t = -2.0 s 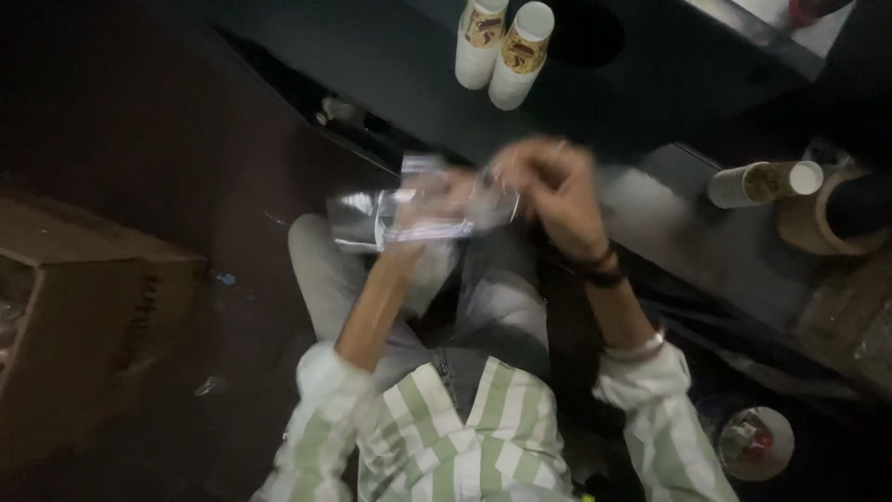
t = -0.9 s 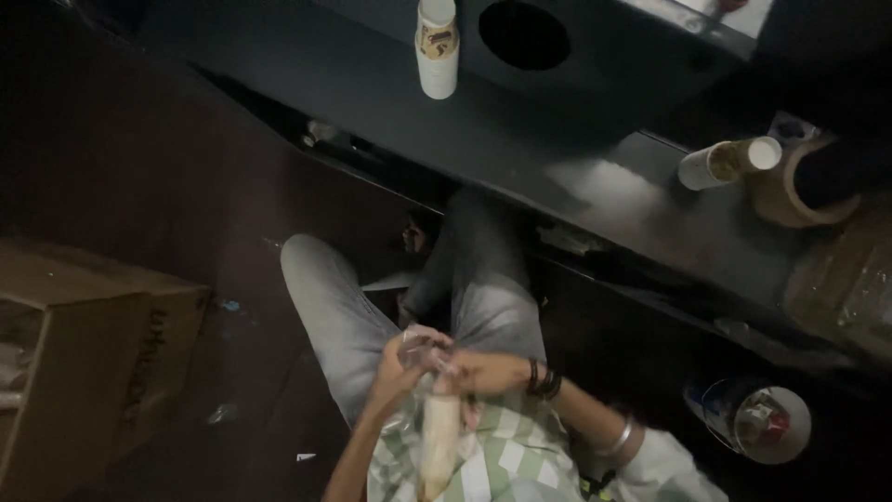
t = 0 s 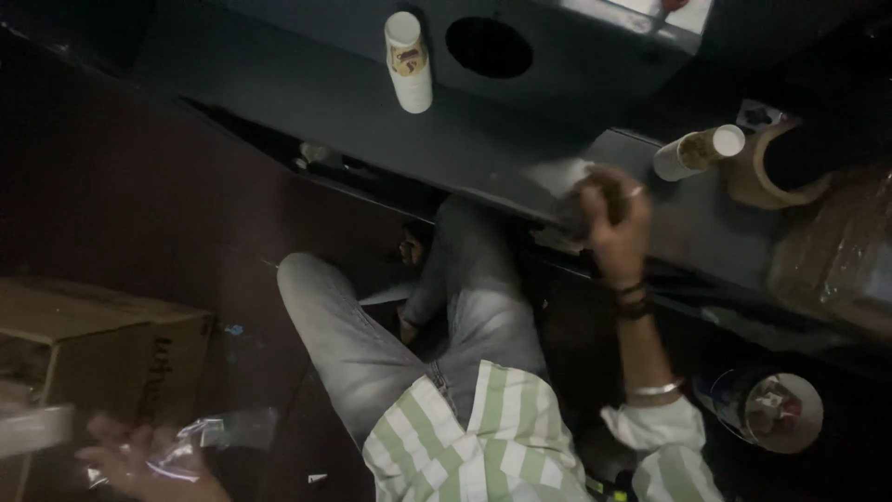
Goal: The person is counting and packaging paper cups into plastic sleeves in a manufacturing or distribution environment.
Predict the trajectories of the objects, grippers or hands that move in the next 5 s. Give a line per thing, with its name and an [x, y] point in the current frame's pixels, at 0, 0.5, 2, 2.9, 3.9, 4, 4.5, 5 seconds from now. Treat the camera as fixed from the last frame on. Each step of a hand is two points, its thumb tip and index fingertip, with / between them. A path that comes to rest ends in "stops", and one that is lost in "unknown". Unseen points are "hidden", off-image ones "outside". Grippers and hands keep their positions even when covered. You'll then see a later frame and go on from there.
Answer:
tall stack of printed paper cups: hidden hidden hidden outside [515, 276] [530, 259] [604, 109] [579, 103]
clear plastic sleeve: [202, 441] [339, 195] [422, 308] [410, 278] [447, 350] [453, 354] [427, 323] [429, 334]
left hand: [184, 420]/[202, 417] [367, 175]/[349, 147] [433, 257]/[437, 266] [421, 246]/[429, 244] [422, 293]/[461, 290] [438, 296]/[469, 303] [421, 283]/[433, 282] [425, 288]/[436, 288]
right hand: [586, 190]/[589, 171] [600, 170]/[592, 170] outside [810, 146]/[863, 70] [459, 317]/[490, 271] [452, 325]/[454, 295] [537, 172]/[601, 113] [537, 138]/[576, 101]

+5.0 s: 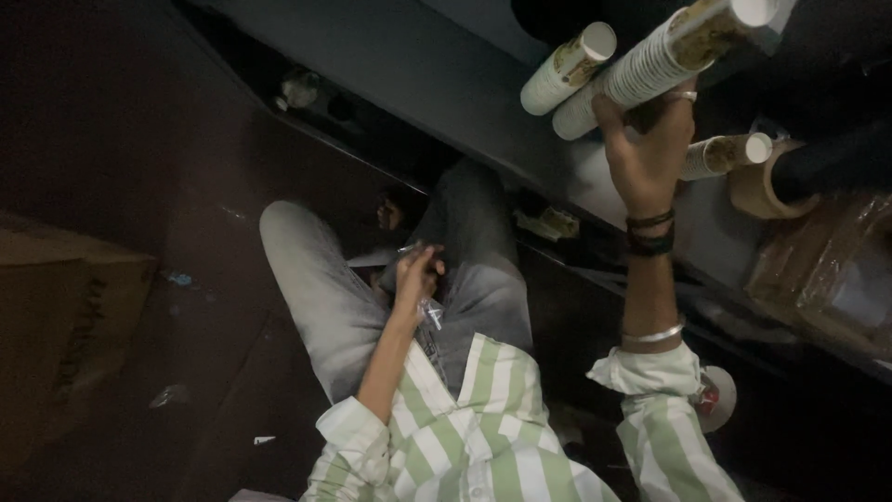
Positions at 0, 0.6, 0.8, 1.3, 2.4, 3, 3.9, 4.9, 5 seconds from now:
tall stack of printed paper cups: [662, 63] [703, 37] [738, 38] [660, 145] [704, 139] stops
right hand: [597, 100]/[646, 67] [626, 82]/[672, 57] [657, 85]/[735, 49] [619, 156]/[665, 137] [586, 119]/[617, 104] [640, 163]/[706, 141] [565, 177]/[611, 152] [572, 166]/[640, 138] [650, 166]/[724, 167]

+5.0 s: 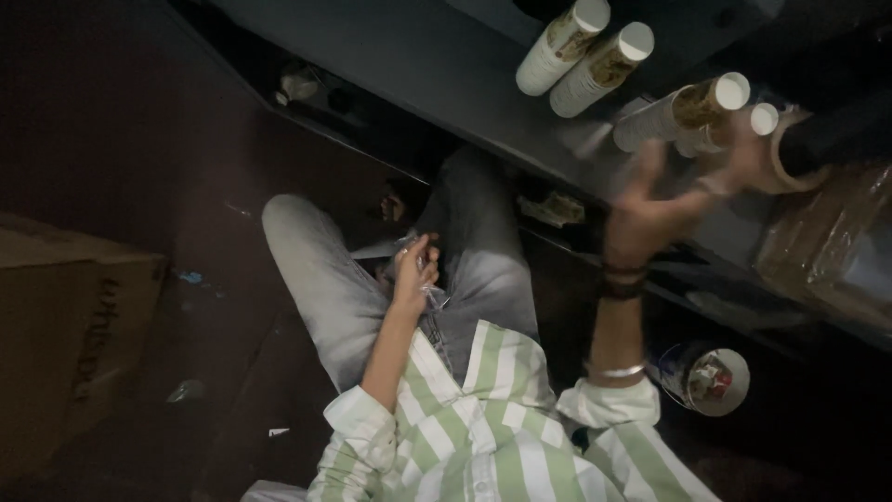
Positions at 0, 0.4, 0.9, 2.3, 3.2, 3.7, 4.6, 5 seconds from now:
tall stack of printed paper cups: [680, 113] [645, 105] [654, 87] [656, 112] [653, 149] [638, 123] [640, 109] [617, 113]
left hand: [424, 237]/[434, 239] [425, 240]/[433, 241] [424, 238]/[434, 239] [425, 238]/[435, 240] [425, 237]/[435, 238] [425, 237]/[435, 239] [400, 225]/[436, 240] [431, 236]/[445, 243]
right hand: [652, 146]/[728, 144] [631, 106]/[683, 68] [651, 88]/[714, 50] [638, 118]/[666, 107] [638, 151]/[692, 122] [649, 118]/[672, 102] [621, 124]/[656, 116] [570, 171]/[622, 143]

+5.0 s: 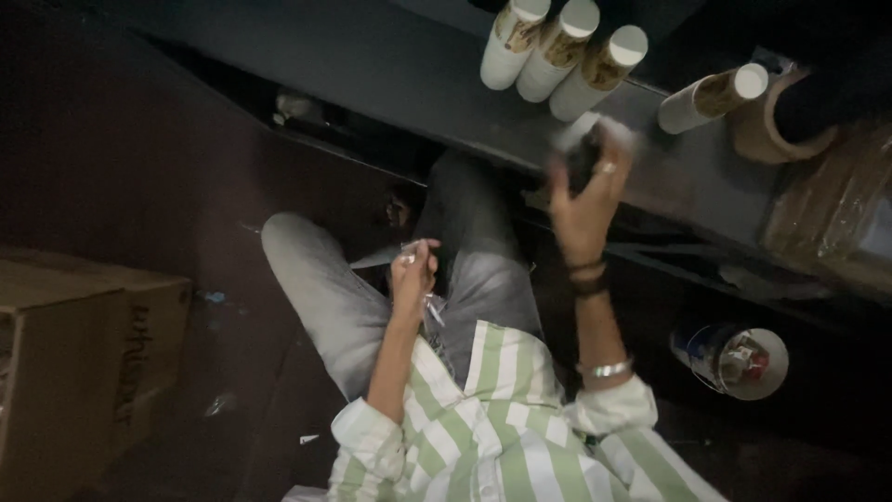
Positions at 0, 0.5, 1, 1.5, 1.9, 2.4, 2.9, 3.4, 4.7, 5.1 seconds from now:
tall stack of printed paper cups: [598, 72] [598, 72] [598, 72] [598, 72] [598, 72] [598, 72] [598, 72] [598, 72] [460, 392] [452, 347]
clear plastic sleeve: hidden [451, 291] [445, 300] [431, 315] [408, 330] [423, 307] [430, 319] [456, 370] [453, 384] [442, 347]
clear plastic sleeve: [424, 286] [405, 313] [426, 364] [424, 360] [430, 367] [424, 361] hidden hidden hidden hidden
left hand: [422, 242]/[437, 247] [449, 292]/[453, 299] [428, 298]/[440, 315] [409, 288]/[426, 301] [435, 304]/[441, 291] [422, 308]/[428, 305] [431, 294]/[438, 301] [482, 360]/[476, 355] [439, 319]/[444, 307] [419, 308]/[424, 297]
right hand: [547, 166]/[597, 131] [459, 262]/[458, 262] [452, 269]/[450, 268] [453, 271]/[451, 276] [435, 281]/[427, 276] [445, 278]/[442, 278] [461, 294]/[458, 304] [483, 358]/[490, 362] [461, 320]/[458, 334] [438, 289]/[427, 286]

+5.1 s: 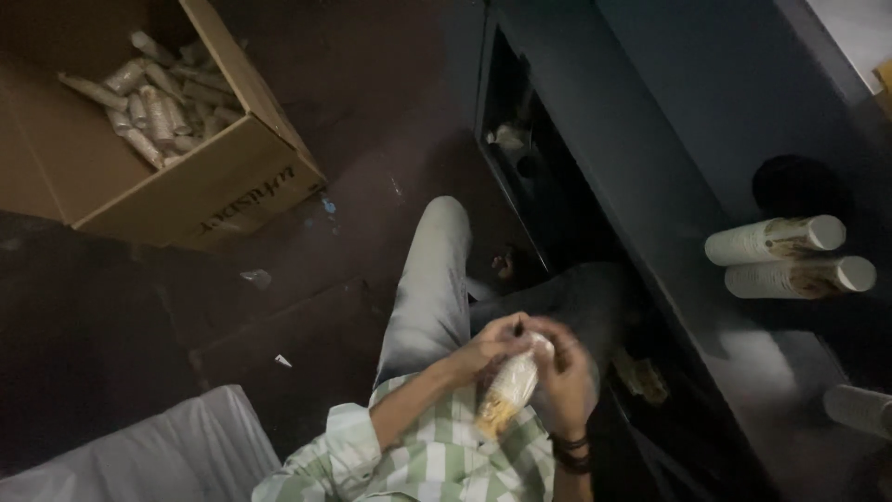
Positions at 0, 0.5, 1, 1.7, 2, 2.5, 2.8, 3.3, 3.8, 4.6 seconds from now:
tall stack of printed paper cups: [510, 390] [178, 103] hidden hidden hidden hidden hidden hidden hidden hidden
stack of printed paper cups: [799, 278] [799, 278] [799, 278] [799, 278] [799, 278] [799, 278] [799, 278] [809, 281] [481, 377] [504, 374]
clear plastic sleeve: [513, 385] [177, 103] hidden hidden hidden hidden hidden hidden hidden hidden
clear plastic sleeve: hidden [347, 282] [532, 348] [545, 351] [510, 357] [470, 338] [477, 418] [757, 256] [481, 371] [494, 365]
left hand: [528, 342]/[533, 336] [289, 237]/[339, 222] [526, 344]/[534, 323] [525, 319]/[538, 340] [530, 351]/[547, 339] [520, 362]/[518, 352] [502, 426]/[497, 422] [775, 271]/[796, 269] [523, 348]/[525, 348] [495, 320]/[497, 321]
right hand: [548, 341]/[539, 330] [592, 348]/[590, 340] [549, 338]/[547, 332] [592, 338]/[578, 341] [559, 335]/[549, 323] [539, 358]/[531, 362] [519, 423]/[519, 426] [891, 281]/outside [524, 373]/[501, 378] [533, 340]/[550, 282]

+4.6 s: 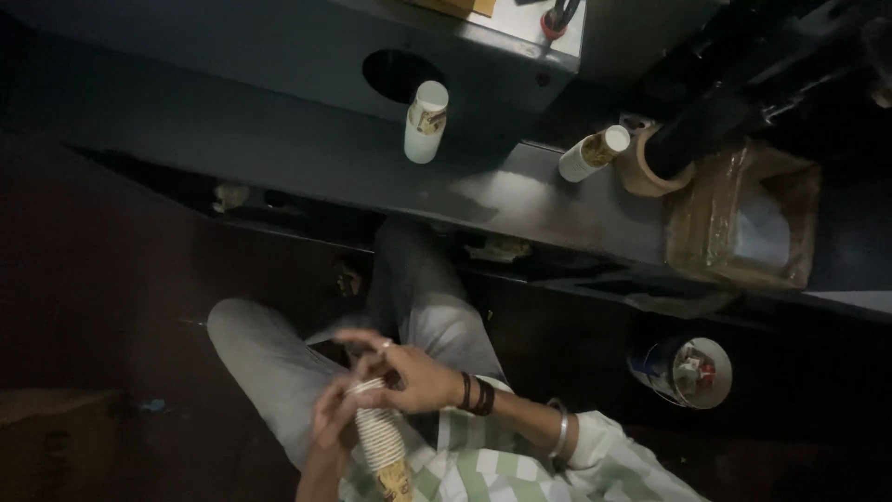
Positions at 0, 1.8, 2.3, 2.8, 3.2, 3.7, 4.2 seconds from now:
left hand: [353, 395]/[362, 388] [438, 378]/[449, 377] [441, 389]/[452, 385] [437, 375]/[450, 375] [429, 368]/[422, 359] [411, 361]/[406, 346] [407, 404]/[414, 391]

